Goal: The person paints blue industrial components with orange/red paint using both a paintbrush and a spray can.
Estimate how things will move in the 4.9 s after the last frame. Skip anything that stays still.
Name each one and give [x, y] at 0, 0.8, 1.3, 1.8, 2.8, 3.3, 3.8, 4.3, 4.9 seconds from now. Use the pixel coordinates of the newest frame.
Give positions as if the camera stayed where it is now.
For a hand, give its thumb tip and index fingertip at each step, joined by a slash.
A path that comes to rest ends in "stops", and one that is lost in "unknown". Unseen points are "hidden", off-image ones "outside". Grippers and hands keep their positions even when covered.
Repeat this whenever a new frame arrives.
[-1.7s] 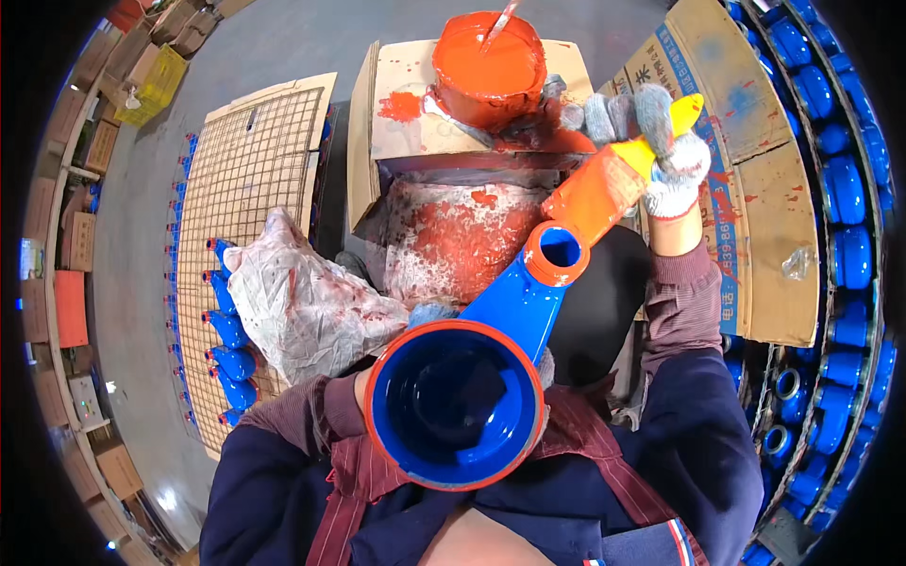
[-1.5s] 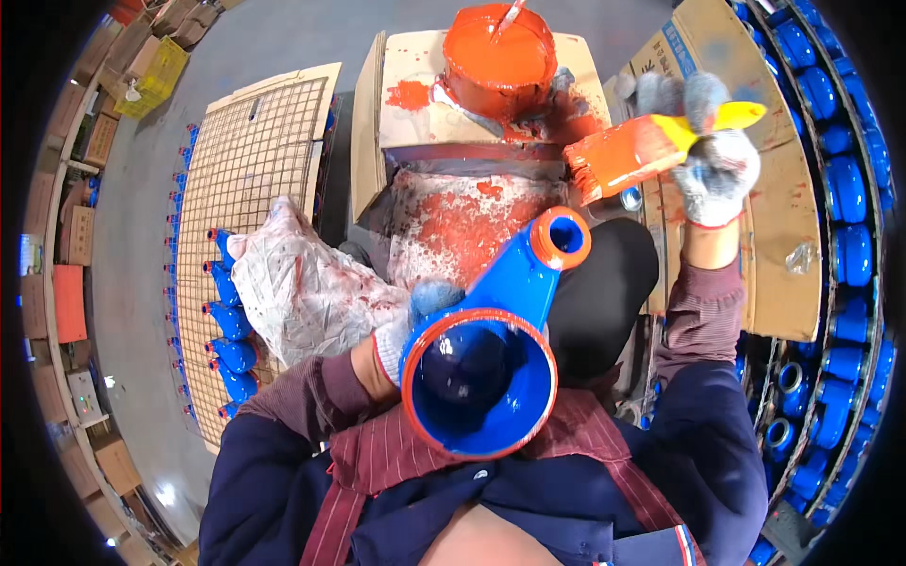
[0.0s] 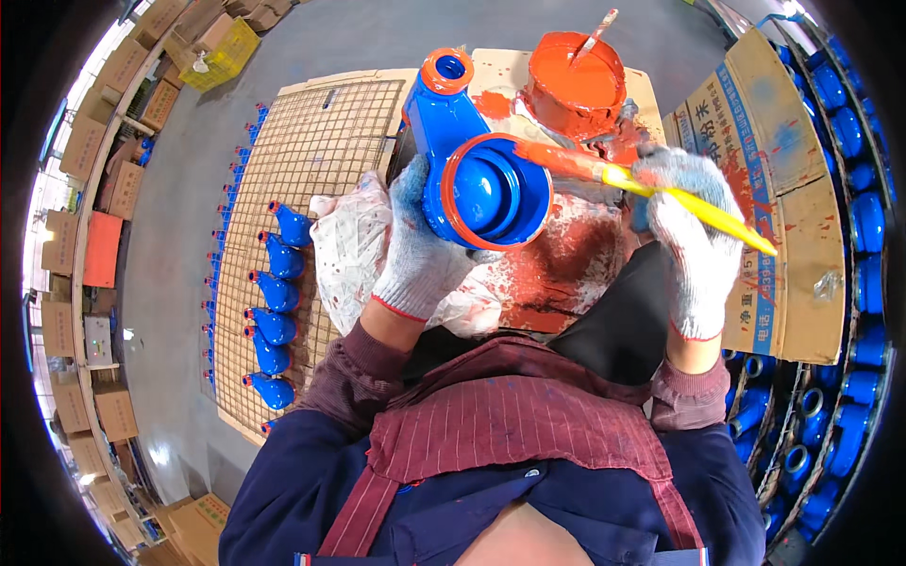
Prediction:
yellow-handled paintbrush: [630, 181] [640, 294] [662, 297] [575, 245] [628, 104] hidden hidden hidden hidden
blue metal valve housing: [474, 163] [474, 154] [442, 171] [360, 143] hidden hidden hidden hidden hidden
left hand: [421, 159]/[470, 145] [430, 164]/[462, 135] [475, 200]/[443, 141] [394, 158]/[350, 100] [331, 180]/[339, 182] unknown
right hand: [650, 203]/[647, 172] [649, 332]/[654, 282] [678, 304]/[698, 255] [539, 251]/[499, 151] [622, 153]/[614, 127] unknown

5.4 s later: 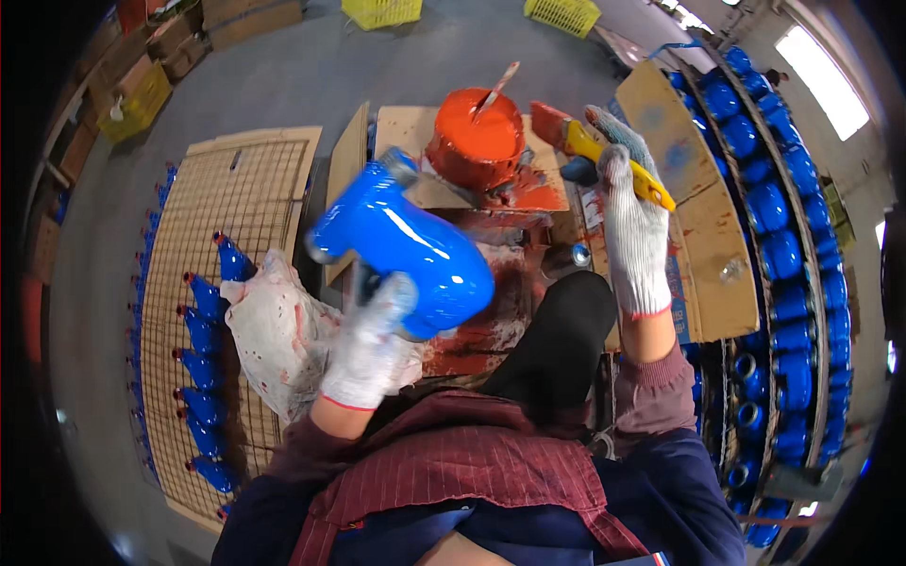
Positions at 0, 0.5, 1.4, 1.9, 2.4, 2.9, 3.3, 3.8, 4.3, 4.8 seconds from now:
yellow-handled paintbrush: [592, 147] [538, 145] [599, 240] [559, 252] [626, 233] [563, 130] [555, 138] [559, 178] [615, 263] [630, 250]
blue metal valve housing: [403, 248] [348, 232] [466, 279] [477, 277] [456, 355] [317, 201] [355, 174] [488, 338] [508, 311] [500, 258]
left hand: [398, 275]/[404, 235] [355, 242]/[350, 225] [426, 302]/[458, 252] [477, 279]/[456, 276] [417, 327]/[457, 335] [250, 218]/[315, 183] [365, 180]/[377, 173] [463, 343]/[497, 334] [501, 325]/[483, 263] [451, 223]/[512, 232]
right hand: [608, 145]/[595, 122] [540, 140]/[542, 143] [602, 217]/[583, 207] [570, 271]/[570, 250] [624, 258]/[634, 235] [571, 130]/[567, 126] [551, 129]/[554, 144] [581, 152]/[562, 156] [639, 247]/[622, 239] [641, 266]/[645, 259]

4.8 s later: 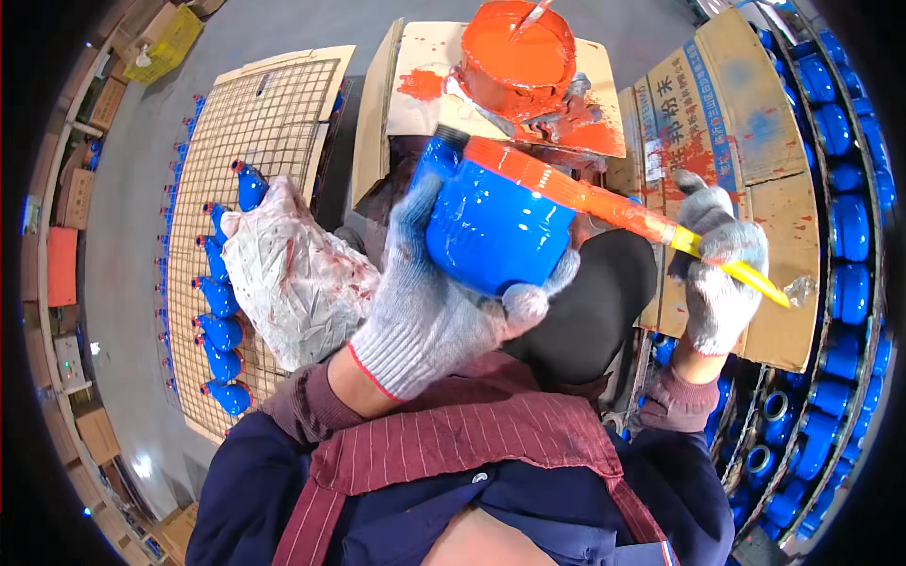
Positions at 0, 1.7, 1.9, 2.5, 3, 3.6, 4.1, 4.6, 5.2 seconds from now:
yellow-handled paintbrush: [682, 239] [682, 196] [684, 157] [699, 274] [584, 379] [683, 254] [582, 304] [483, 172] [150, 303]
blue metal valve housing: [495, 219] [481, 364] [484, 351] [407, 280] [394, 283] [459, 245] [411, 159] [325, 153] [155, 302]
left hand: [424, 169]/[522, 182] [461, 288]/[519, 304] [446, 284]/[505, 311] [424, 341]/[416, 247] [383, 302]/[351, 245] [412, 239]/[457, 210] [361, 174]/[411, 142] [325, 175]/[338, 136] [154, 323]/[161, 284]
right hand: [693, 269]/[700, 255] [715, 217]/[708, 194] [726, 168]/[710, 148] [722, 292]/[722, 267] [599, 417]/[612, 377] [696, 290]/[697, 239] [605, 318]/[613, 277] [505, 195]/[512, 139] [159, 323]/[141, 299]

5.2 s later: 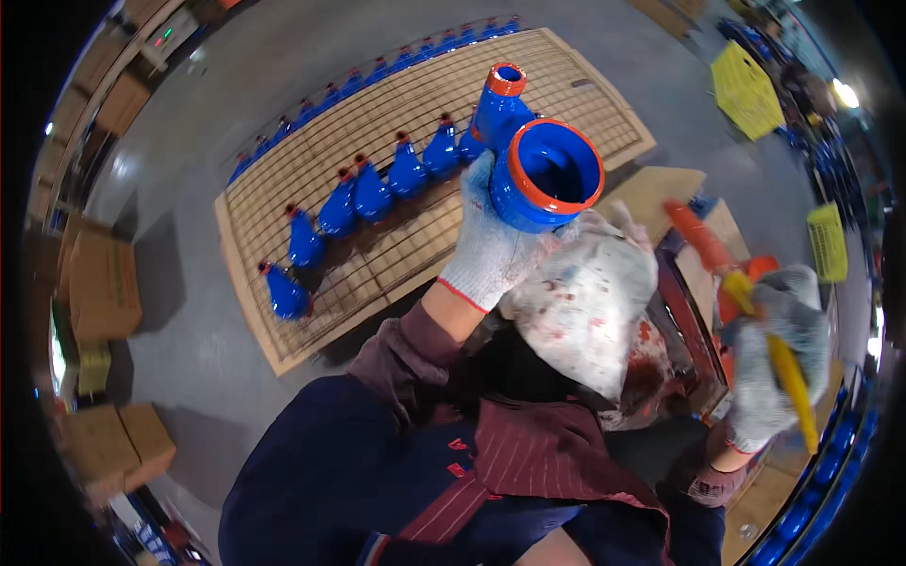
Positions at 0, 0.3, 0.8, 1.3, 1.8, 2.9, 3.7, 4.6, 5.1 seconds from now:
yellow-handled paintbrush: [740, 293] [742, 206] [805, 268] [737, 432] [710, 412] [740, 395] [762, 370] [760, 445] [710, 429]
blue metal valve housing: [535, 158] [390, 255] [402, 204] [712, 187] [673, 192] [773, 265] [722, 242] [714, 220] [453, 210]
spray paint can: [685, 419] [685, 419] [685, 419] [685, 419] [678, 415] [690, 414] [695, 367] [725, 433] hidden
left hand: [523, 172]/[547, 154] [385, 255]/[390, 248] [363, 199]/[404, 184] [717, 226]/[713, 173] [671, 194]/[667, 174] [802, 327]/[791, 292] [714, 246]/[722, 230] [699, 195]/[715, 206] [453, 214]/[457, 200]
right hand: [744, 322]/[756, 296] [751, 232]/[750, 217] [788, 263]/[784, 246] [719, 437]/[735, 427] [688, 421]/[690, 417] [713, 433]/[741, 354] [695, 363]/[753, 335] [741, 430]/[765, 428] [676, 396]/[691, 384]

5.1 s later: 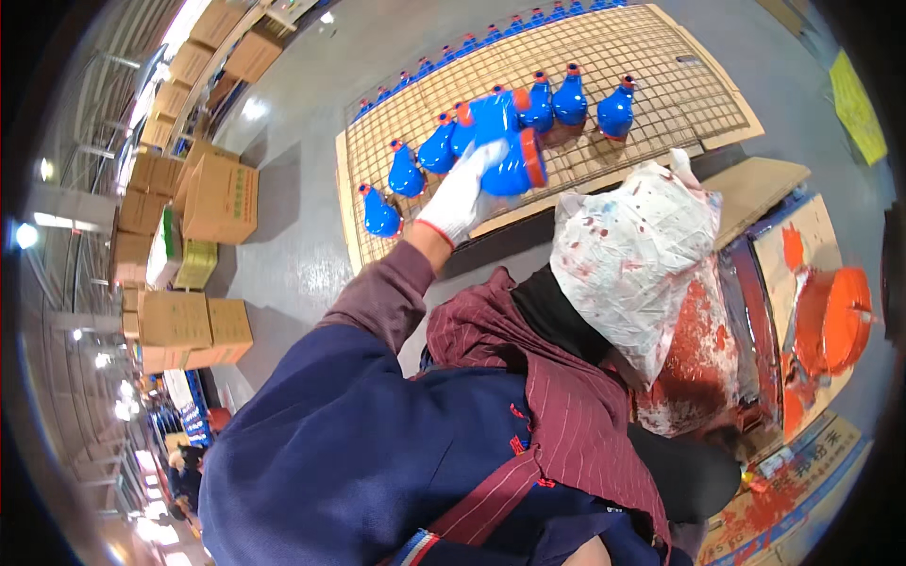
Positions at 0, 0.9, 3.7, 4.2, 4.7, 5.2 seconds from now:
yellow-handled paintbrush: [750, 480] hidden hidden hidden hidden [849, 388]
blue metal valve housing: [500, 141] [347, 203] hidden [357, 204] stops
blue metal valve housing: hidden hidden hidden hidden [776, 521] [762, 251]
left hand: [494, 141]/[509, 136] [366, 218]/[333, 208] unknown

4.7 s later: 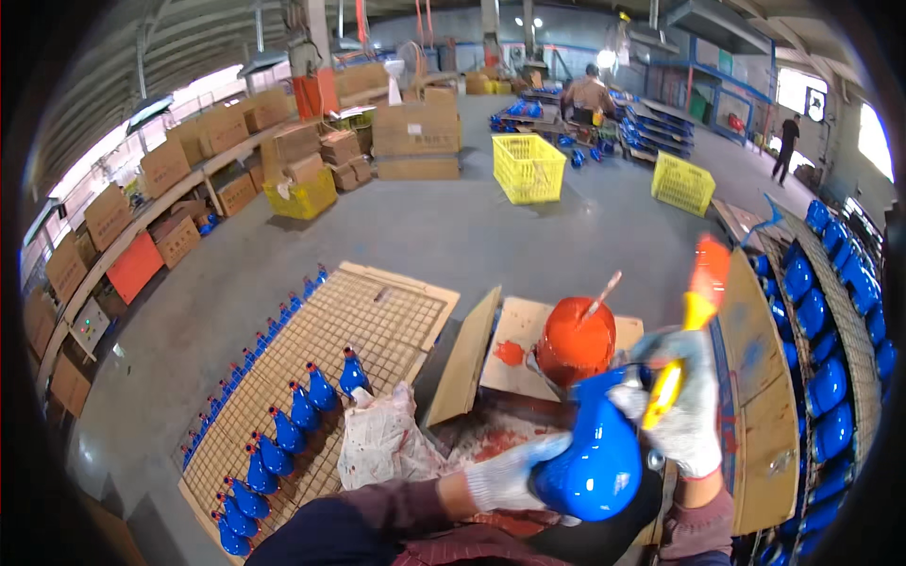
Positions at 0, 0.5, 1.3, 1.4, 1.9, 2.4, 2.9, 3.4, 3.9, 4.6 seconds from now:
yellow-handled paintbrush: [691, 323] [613, 343] [614, 398] [603, 406] [615, 416] [640, 436] [661, 394] [620, 341] [638, 380] [625, 462]
blue metal valve housing: [595, 456] [456, 392] [510, 441] [516, 447] [528, 442] [536, 483] [508, 425] [476, 364] [521, 474] [535, 443]
left hand: [556, 431]/[601, 441] [429, 392]/[461, 387] [482, 447]/[511, 419] [485, 453]/[517, 429] [528, 462]/[512, 429] [505, 458]/[546, 464] [449, 403]/[495, 404] [471, 373]/[492, 363] [501, 486]/[526, 453] [544, 468]/[527, 422]
right hand: [618, 394]/[659, 357] [606, 342]/[607, 338] [636, 373]/[617, 384] [617, 379]/[605, 392] [630, 407]/[628, 399] [634, 450]/[650, 439] [672, 393]/[671, 390] [617, 335]/[622, 342] [661, 362]/[648, 369] [636, 473]/[639, 456]

